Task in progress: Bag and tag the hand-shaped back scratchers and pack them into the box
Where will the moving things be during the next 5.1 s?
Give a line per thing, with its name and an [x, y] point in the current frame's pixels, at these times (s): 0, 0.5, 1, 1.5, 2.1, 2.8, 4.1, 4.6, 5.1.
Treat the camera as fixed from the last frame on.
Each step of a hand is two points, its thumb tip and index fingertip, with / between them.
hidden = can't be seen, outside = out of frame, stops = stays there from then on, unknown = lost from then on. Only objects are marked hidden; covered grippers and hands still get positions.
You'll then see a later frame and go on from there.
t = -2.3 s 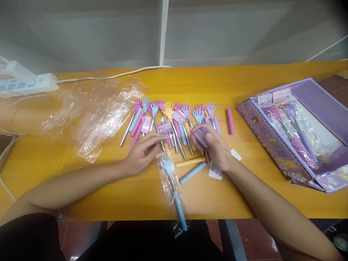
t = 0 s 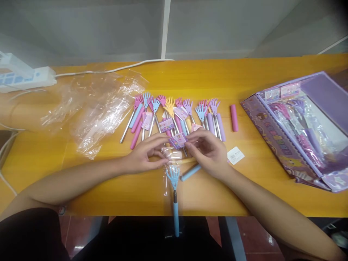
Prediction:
purple paper tag: [178, 141] [175, 146] [174, 147] [175, 149] [175, 147] [174, 149] [176, 146] [175, 150] [172, 152]
left hand: [167, 163]/[175, 142] [167, 164]/[178, 143] [166, 161]/[179, 145] [166, 161]/[180, 145] [166, 161]/[179, 145] [163, 157]/[176, 144] [161, 155]/[176, 141] [167, 153]/[174, 138] [167, 148]/[172, 141]
right hand: [187, 144]/[187, 139] [185, 146]/[181, 143] [186, 148]/[179, 145] [186, 149]/[179, 145] [188, 148]/[179, 144] [187, 150]/[179, 147] [189, 148]/[179, 144] [186, 149]/[178, 146] [185, 155]/[175, 149]

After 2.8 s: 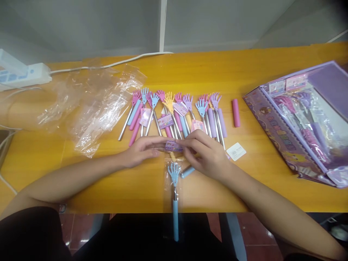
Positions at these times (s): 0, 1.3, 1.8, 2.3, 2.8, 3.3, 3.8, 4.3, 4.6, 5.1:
purple paper tag: [173, 146] [175, 143] [174, 147] [171, 149] [170, 152] [169, 154] [168, 156] [170, 157] [173, 155] [174, 150]
left hand: [162, 155]/[175, 140] [160, 152]/[175, 138] [166, 150]/[173, 135] [166, 145]/[171, 137] [166, 144]/[171, 137] [166, 143]/[171, 138] [166, 143]/[171, 138] [165, 143]/[170, 138] [167, 146]/[171, 142] [168, 153]/[169, 148]
right hand: [186, 147]/[178, 144] [188, 144]/[178, 140] [185, 146]/[176, 143] [185, 152]/[174, 146] [182, 154]/[172, 149] [183, 155]/[171, 150] [180, 157]/[168, 152] [179, 151]/[176, 135] [180, 145]/[179, 146] [184, 145]/[181, 145]

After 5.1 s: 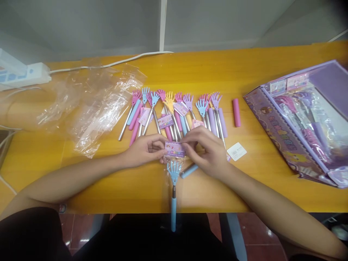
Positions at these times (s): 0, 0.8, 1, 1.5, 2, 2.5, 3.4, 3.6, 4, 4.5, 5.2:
blue back scratcher in clear bag: [174, 189] [166, 187] [168, 188] [167, 183] [165, 184] [161, 184] [158, 184] [157, 183] [156, 183] [155, 178] [155, 178]
purple paper tag: [175, 150] [174, 149] [178, 150] [174, 145] [174, 146] [173, 147] [172, 147] [172, 146] [172, 148] [171, 142] [173, 142]
left hand: [168, 153]/[169, 148] [168, 150]/[168, 145] [171, 162]/[172, 155] [169, 152]/[171, 150] [168, 153]/[169, 149] [168, 153]/[169, 149] [168, 153]/[169, 149] [168, 153]/[170, 149] [168, 153]/[170, 149] [167, 148]/[169, 144] [166, 146]/[166, 140]
right hand: [185, 145]/[181, 145] [184, 149]/[183, 148] [187, 144]/[191, 147] [181, 151]/[177, 147] [183, 152]/[179, 149] [183, 153]/[178, 152] [184, 158]/[174, 154] [184, 158]/[174, 154] [185, 159]/[171, 156] [185, 159]/[172, 155] [197, 142]/[195, 151]

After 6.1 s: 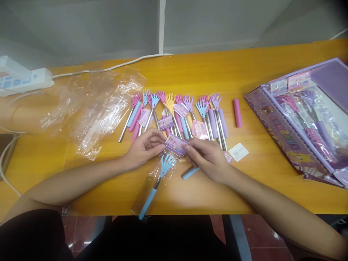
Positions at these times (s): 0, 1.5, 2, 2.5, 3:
blue back scratcher in clear bag: [158, 182] [158, 185] [162, 187] [164, 189] [166, 187]
left hand: [166, 147]/[164, 141] [166, 152]/[160, 148] [163, 151]/[172, 152] [163, 153]/[174, 160] [161, 150]/[174, 156]

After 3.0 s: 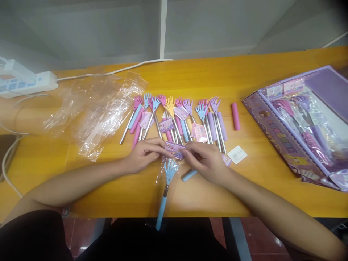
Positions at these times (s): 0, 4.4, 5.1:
blue back scratcher in clear bag: [166, 188] [316, 130] [316, 130]
left hand: [162, 152]/[174, 158] [144, 211]/[139, 218] [156, 148]/[168, 144]
right hand: [182, 151]/[188, 160] [232, 118]/[223, 118] [217, 124]/[213, 127]

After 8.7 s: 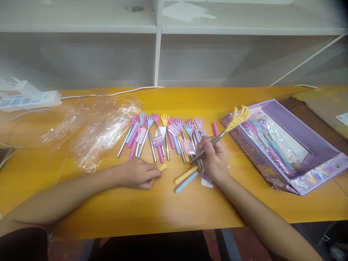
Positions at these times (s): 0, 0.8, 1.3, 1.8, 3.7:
yellow back scratcher with metal shaft: [219, 137] [202, 149] [203, 151] [205, 153] [196, 149]
yellow handle grip: [161, 168] [160, 163] [159, 157] [160, 160] [165, 163]
left hand: [150, 175]/[155, 177] [154, 169]/[162, 161] [152, 162]/[163, 153] [151, 164]/[164, 156] [157, 170]/[157, 166]
right hand: [205, 142]/[200, 149] [202, 145]/[192, 150] [199, 149]/[188, 150] [199, 152]/[186, 153] [211, 138]/[206, 140]

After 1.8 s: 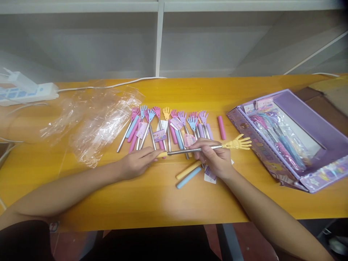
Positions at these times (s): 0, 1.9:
yellow back scratcher with metal shaft: [209, 148] [199, 144]
left hand: [152, 159]/[165, 151] [158, 165]/[158, 161]
right hand: [203, 147]/[189, 148] [216, 132]/[210, 134]

